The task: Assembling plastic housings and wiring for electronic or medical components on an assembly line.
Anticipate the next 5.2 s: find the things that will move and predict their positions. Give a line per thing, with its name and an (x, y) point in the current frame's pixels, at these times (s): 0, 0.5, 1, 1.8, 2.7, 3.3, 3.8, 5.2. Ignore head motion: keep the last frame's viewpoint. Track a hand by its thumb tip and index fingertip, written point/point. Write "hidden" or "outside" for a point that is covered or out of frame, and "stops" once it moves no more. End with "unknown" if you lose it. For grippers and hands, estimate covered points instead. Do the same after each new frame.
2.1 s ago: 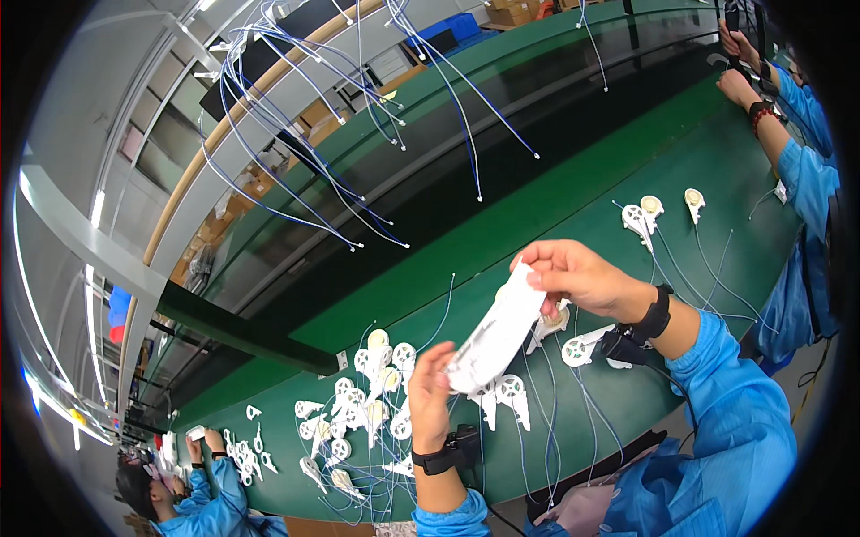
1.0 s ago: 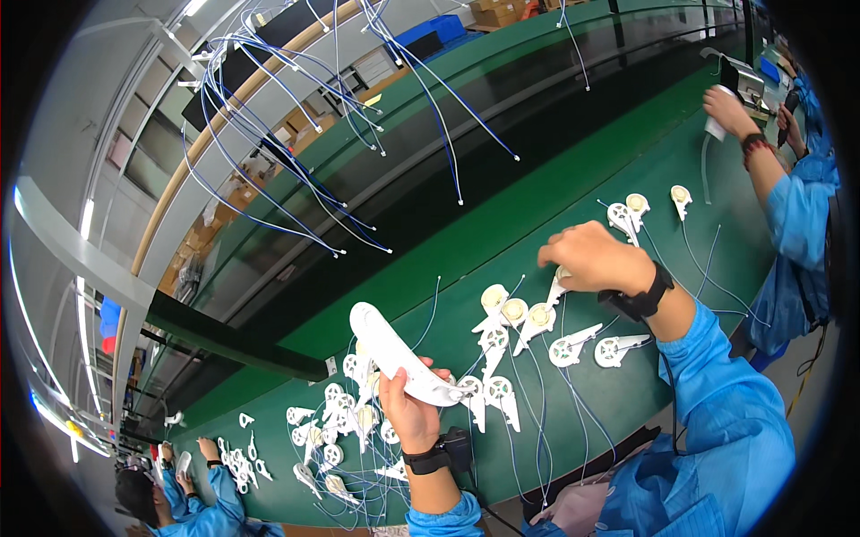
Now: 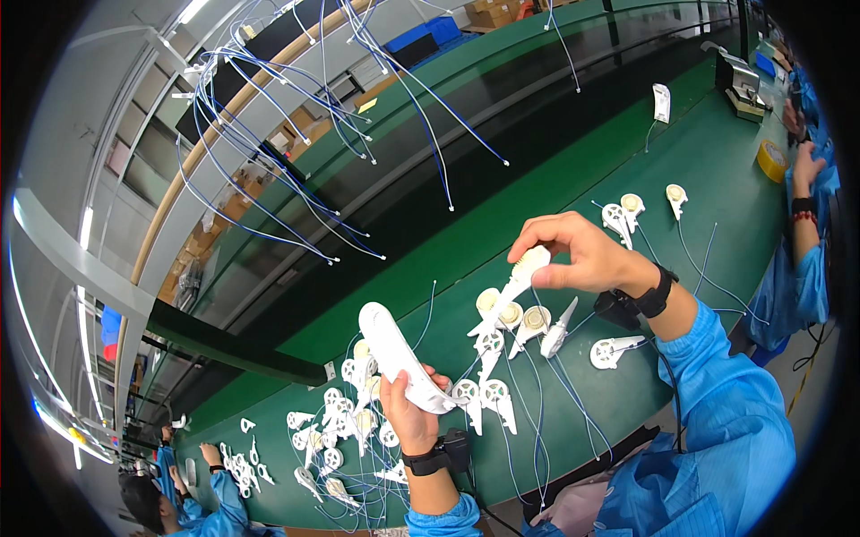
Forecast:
curved white plastic housing: (400, 360) (415, 354) (464, 353) (476, 359) (483, 360) (486, 362) (485, 363) (482, 375)
white speaker bracket with blue wire: (525, 271) (511, 269) (500, 336) (487, 334) (494, 329) (495, 330) (497, 331) (492, 355)
left hand: (399, 372)/(405, 360) (416, 370)/(420, 357) (466, 379)/(456, 360) (482, 381)/(463, 363) (488, 381)/(468, 366) (496, 381)/(474, 368) (495, 382)/(472, 368) (493, 385)/(466, 374)
right hand: (530, 285)/(516, 266) (526, 268)/(518, 268) (511, 339)/(502, 318) (497, 341)/(499, 318) (493, 343)/(488, 314) (495, 344)/(495, 320) (494, 346)/(495, 325) (484, 370)/(485, 350)

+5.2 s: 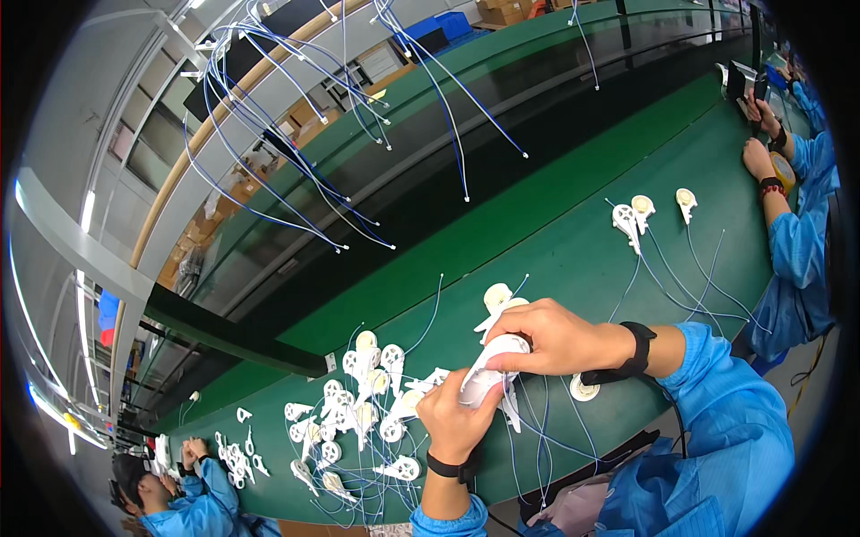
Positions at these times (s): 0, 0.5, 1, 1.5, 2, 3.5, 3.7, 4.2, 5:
curved white plastic housing: (489, 372) (473, 373) (482, 371) (481, 372) (483, 372) (513, 399) (510, 405) (516, 408) (516, 414)
white speaker bracket with blue wire: (503, 352) (484, 363) (494, 360) (492, 360) (492, 359) hidden hidden hidden hidden
left hand: (498, 383)/(472, 371) (486, 384)/(471, 376) (492, 383)/(475, 378) (490, 382)/(475, 378) (491, 381)/(470, 377) (515, 412)/(484, 389) (503, 409)/(478, 391) (512, 417)/(486, 394) (506, 416)/(482, 400)
right hand: (492, 367)/(494, 347) (495, 348)/(481, 337) (494, 370)/(482, 340) (493, 371)/(483, 341) (491, 372)/(485, 342) (496, 427)/(514, 387) (488, 426)/(509, 386) (495, 442)/(509, 396) (498, 439)/(513, 398)

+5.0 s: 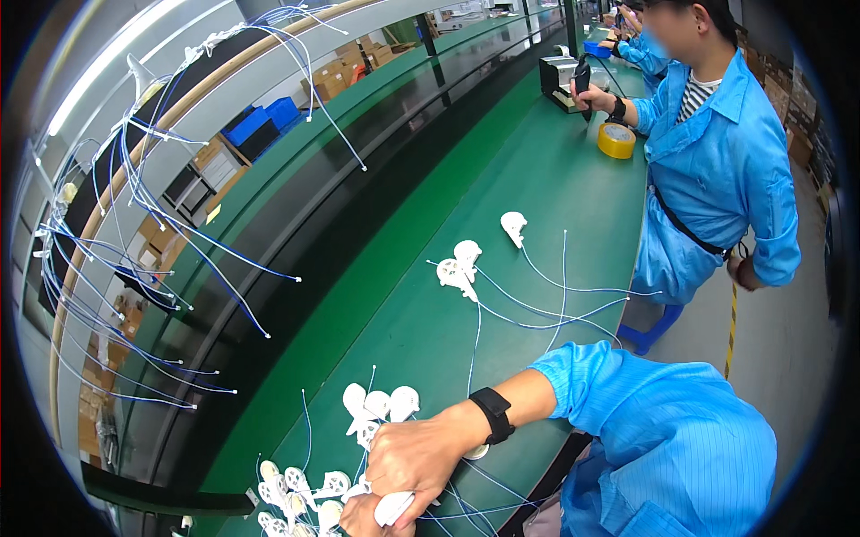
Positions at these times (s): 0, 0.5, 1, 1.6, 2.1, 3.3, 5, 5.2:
curved white plastic housing: (392, 507) (373, 481) (350, 363) (587, 162) stops
left hand: (409, 499)/(381, 492) (392, 479)/(346, 469) (376, 473)/(323, 463) (413, 467)/(384, 453) stops
right hand: (408, 523)/(403, 483) (377, 498)/(385, 465) (358, 325)/(368, 349) (364, 355)/(380, 361) (370, 354)/(379, 359) (370, 398)/(357, 378) (360, 365)/(364, 372) (361, 365)/(365, 372)

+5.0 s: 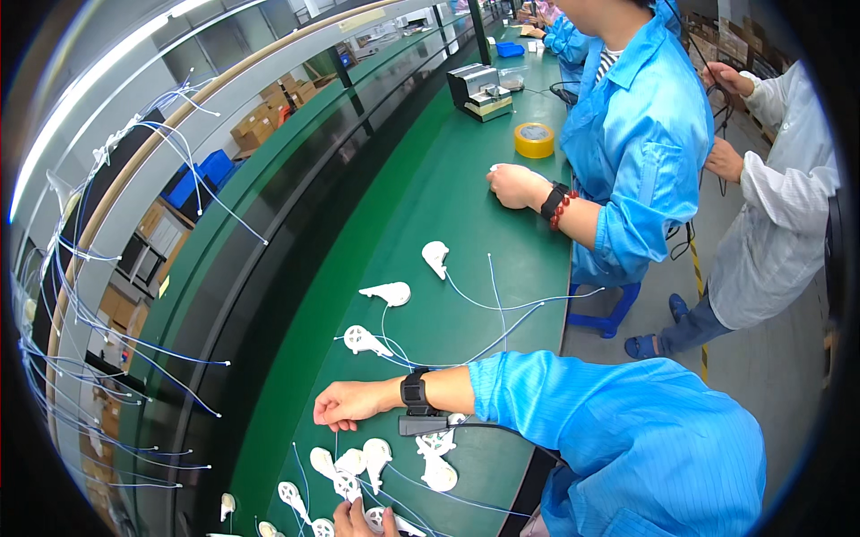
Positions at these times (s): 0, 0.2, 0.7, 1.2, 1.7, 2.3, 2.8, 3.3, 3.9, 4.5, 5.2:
curved white plastic housing: hidden hidden hidden hidden hidden hidden hidden hidden (214, 507) outside outside
white speaker bracket with blue wire: (227, 505) (227, 505) (227, 505) (227, 505) (227, 505) (227, 505) (227, 505) (227, 505) (227, 505) (227, 505) (315, 295)

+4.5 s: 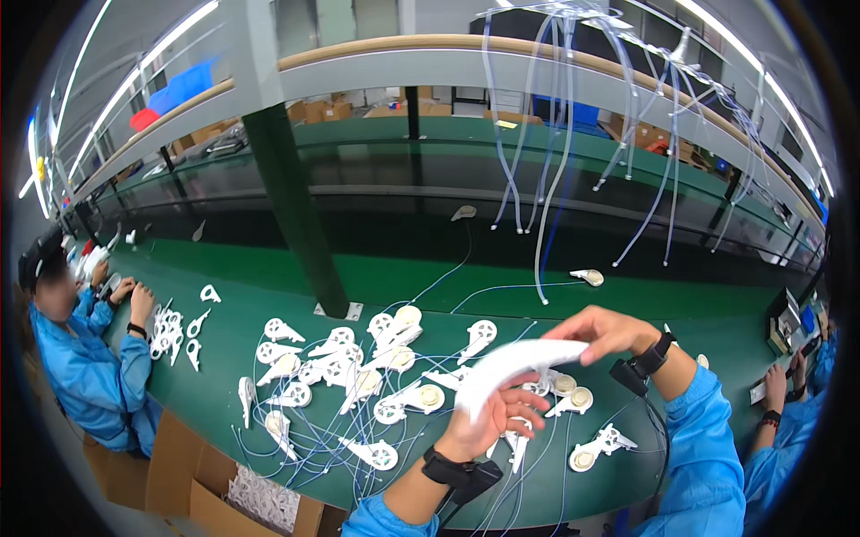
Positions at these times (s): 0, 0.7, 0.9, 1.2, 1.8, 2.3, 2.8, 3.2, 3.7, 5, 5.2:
curved white plastic housing: (512, 362) (537, 354) (525, 358) (499, 357) (443, 332) (530, 357) (543, 376) (543, 380) (543, 390) (534, 398) (536, 403)
white speaker bracket with blue wire: (589, 277) (610, 279) (605, 279) (606, 288) (760, 355) (581, 384) (566, 366) (564, 365) (566, 368) (563, 378) (558, 388)
left hand: (494, 370)/(537, 377) (492, 384)/(512, 369) (487, 378)/(505, 370) (475, 365)/(481, 353) (438, 351)/(425, 329) (504, 390)/(500, 358) (523, 409)/(524, 373) (529, 408)/(527, 377) (531, 417)/(529, 387) (535, 415)/(520, 401) (544, 416)/(526, 402)
right hand: (580, 364)/(543, 338) (613, 289)/(614, 274) (612, 293)/(615, 284) (607, 300)/(610, 293) (749, 364)/(741, 347) (586, 393)/(586, 367) (571, 376)/(571, 349) (566, 376)/(566, 350) (564, 375)/(557, 355) (555, 386)/(551, 378) (552, 394)/(549, 380)

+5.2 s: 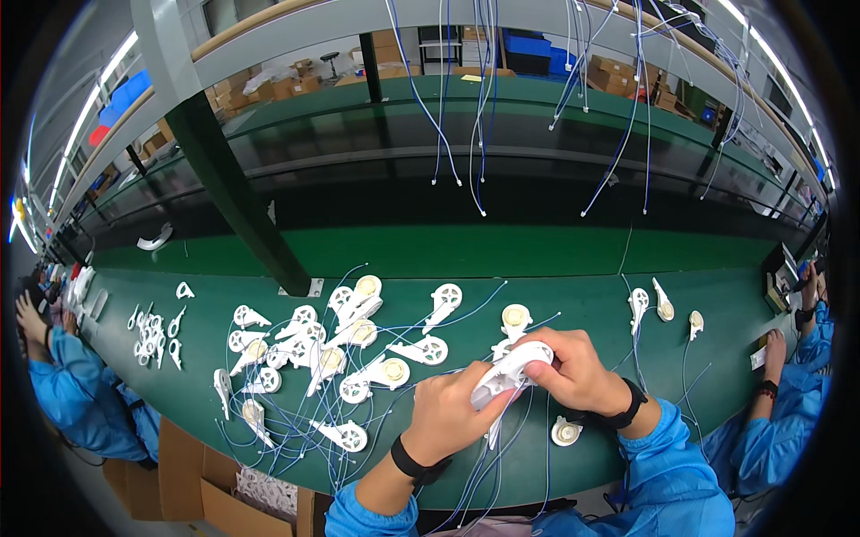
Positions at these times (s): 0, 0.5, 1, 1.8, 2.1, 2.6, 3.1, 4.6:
curved white plastic housing: (509, 373) (513, 376) (540, 274) (605, 243) stops
white speaker bracket with blue wire: (611, 179) (611, 179) (611, 179) (611, 179) (677, 175) (660, 227) (633, 287) (535, 314)
left hand: (514, 390)/(494, 375) (510, 397)/(495, 379) (479, 373)/(444, 320) (490, 378)/(478, 353) (489, 377)/(479, 354) (478, 370)/(474, 352) (474, 366)/(466, 350) (493, 453)/(496, 448)
right hand: (521, 367)/(518, 350) (522, 373)/(518, 353) (592, 242)/(585, 265) (668, 269)/(674, 264) (668, 244)/(671, 251) (681, 209)/(675, 215) (611, 365)/(608, 366) (543, 333)/(544, 328)

